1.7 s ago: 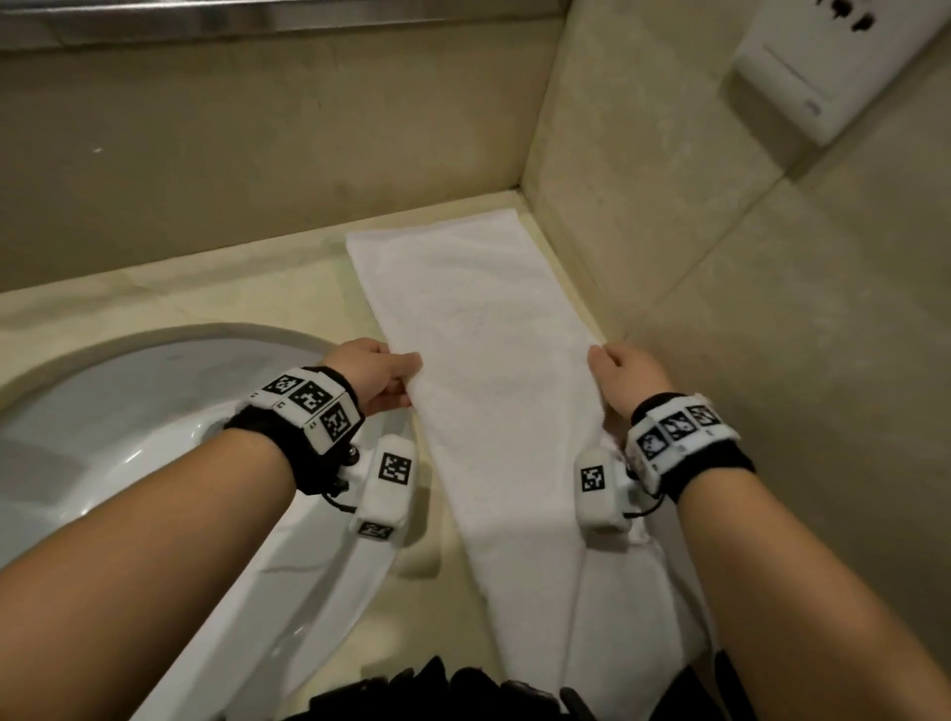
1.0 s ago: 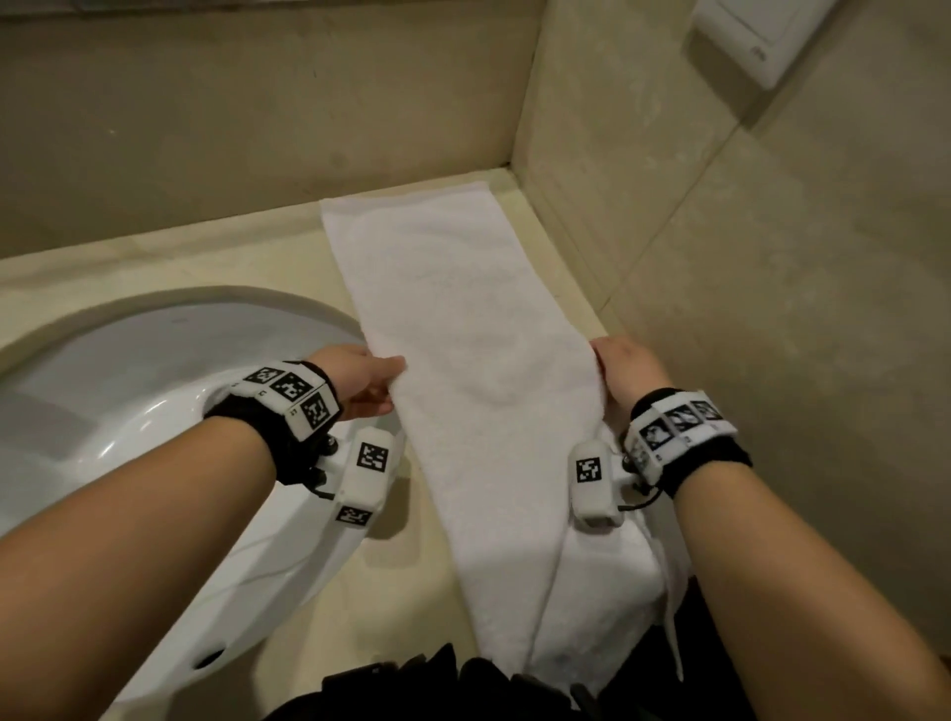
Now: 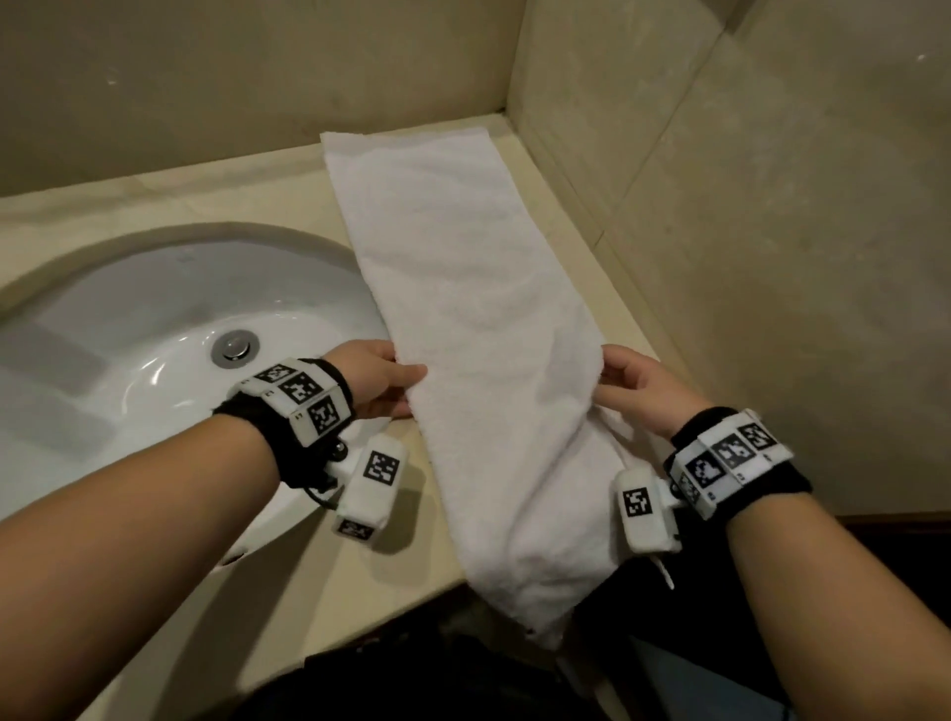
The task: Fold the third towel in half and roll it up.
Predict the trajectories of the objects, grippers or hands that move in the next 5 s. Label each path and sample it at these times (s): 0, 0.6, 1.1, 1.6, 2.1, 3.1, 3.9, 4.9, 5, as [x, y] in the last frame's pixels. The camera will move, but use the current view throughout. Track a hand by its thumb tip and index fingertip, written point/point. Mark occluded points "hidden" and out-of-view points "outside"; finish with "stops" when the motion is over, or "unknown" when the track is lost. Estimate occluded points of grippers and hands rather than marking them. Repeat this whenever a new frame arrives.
white terry towel: [483, 349] [491, 375] [505, 390] [520, 399] [534, 403] [476, 301] [478, 251] [455, 250] [458, 256]
left hand: [426, 370]/[428, 367] [447, 487]/[428, 486] [460, 485]/[451, 507] [473, 494]/[434, 474] [473, 479]/[459, 516] [391, 236]/[372, 212] [322, 77]/[320, 78] [331, 138]/[316, 132] [335, 145]/[313, 133]
right hand: [585, 393]/[570, 371] [617, 417]/[623, 437] [636, 419]/[638, 411] [644, 492]/[655, 474] [680, 465]/[684, 471] [479, 227]/[476, 195] [513, 75]/[519, 74] [475, 120]/[483, 115] [485, 127]/[496, 114]

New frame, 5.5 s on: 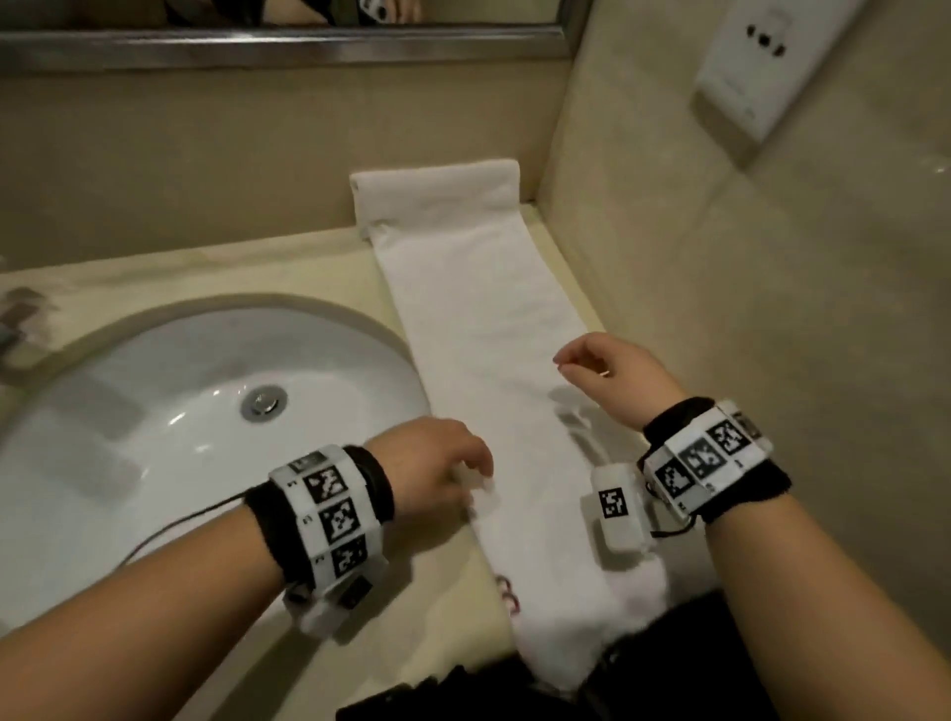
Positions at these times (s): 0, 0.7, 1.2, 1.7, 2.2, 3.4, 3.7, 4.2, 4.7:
white terry towel: [498, 394] [513, 416] [507, 403] [522, 409] [509, 413] [491, 396] [485, 376] [474, 354] [465, 324]
left hand: [472, 486]/[489, 464] [489, 538]/[487, 533] [548, 564]/[548, 541] [524, 542]/[519, 560] [456, 595]/[437, 622] [424, 540]/[414, 518] [453, 570]/[448, 523] [416, 460]/[413, 444] [426, 432]/[428, 413]
right hand: [560, 365]/[553, 361] [544, 677]/[549, 555] [562, 584]/[551, 551] [667, 584]/[642, 537] [641, 543]/[648, 532] [580, 575]/[567, 526] [568, 497]/[561, 477] [550, 461]/[543, 444] [525, 454]/[524, 419]

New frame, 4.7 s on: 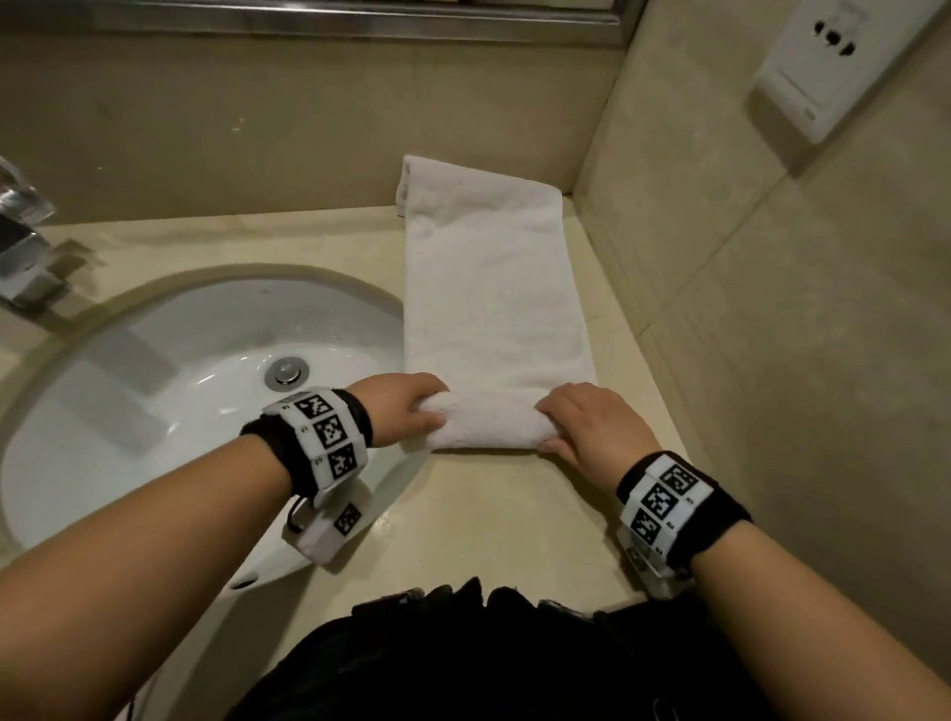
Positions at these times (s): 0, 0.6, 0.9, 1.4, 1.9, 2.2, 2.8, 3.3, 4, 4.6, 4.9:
white terry towel: [490, 312] [499, 332] [506, 368] [514, 425] [511, 420] [505, 411] [506, 402] [497, 415] [505, 438] [517, 422] [514, 418]
left hand: [442, 415]/[446, 397] [460, 420]/[470, 393] [496, 495]/[485, 444] [496, 565]/[474, 494] [480, 544]/[474, 466] [494, 503]/[472, 462] [477, 496]/[485, 410] [488, 478]/[485, 408] [464, 464]/[482, 390] [472, 446]/[496, 384] [487, 436]/[489, 372]
right hand: [538, 447]/[540, 412] [532, 407]/[533, 409] [545, 451]/[550, 441] [537, 509]/[545, 511] [538, 487]/[543, 481] [543, 520]/[548, 463] [552, 480]/[559, 441] [534, 468]/[537, 425] [539, 437]/[549, 430] [544, 417]/[556, 384] [539, 442]/[546, 405]

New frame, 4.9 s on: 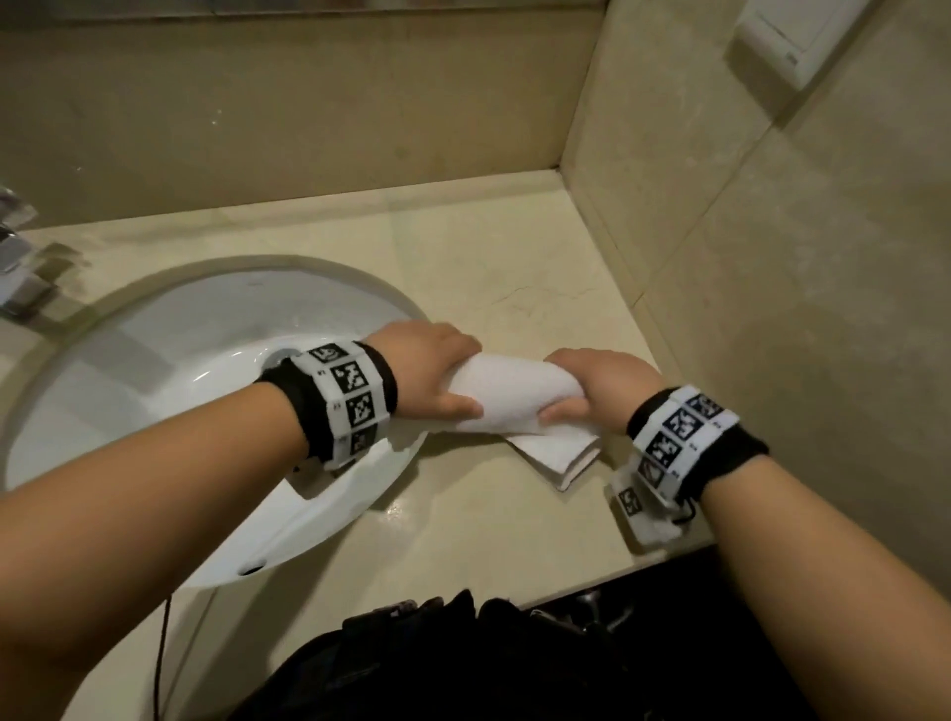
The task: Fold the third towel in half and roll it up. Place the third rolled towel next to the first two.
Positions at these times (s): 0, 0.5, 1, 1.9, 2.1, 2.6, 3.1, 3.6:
white terry towel: [508, 395] [499, 390] [506, 387] outside outside outside outside outside
left hand: [481, 414]/[481, 351] [450, 423]/[467, 362] [438, 424]/[453, 343] outside outside outside outside outside
right hand: [534, 417]/[540, 381] [555, 414]/[540, 345] [567, 413]/[554, 361] [72, 443]/[37, 374] outside outside outside outside

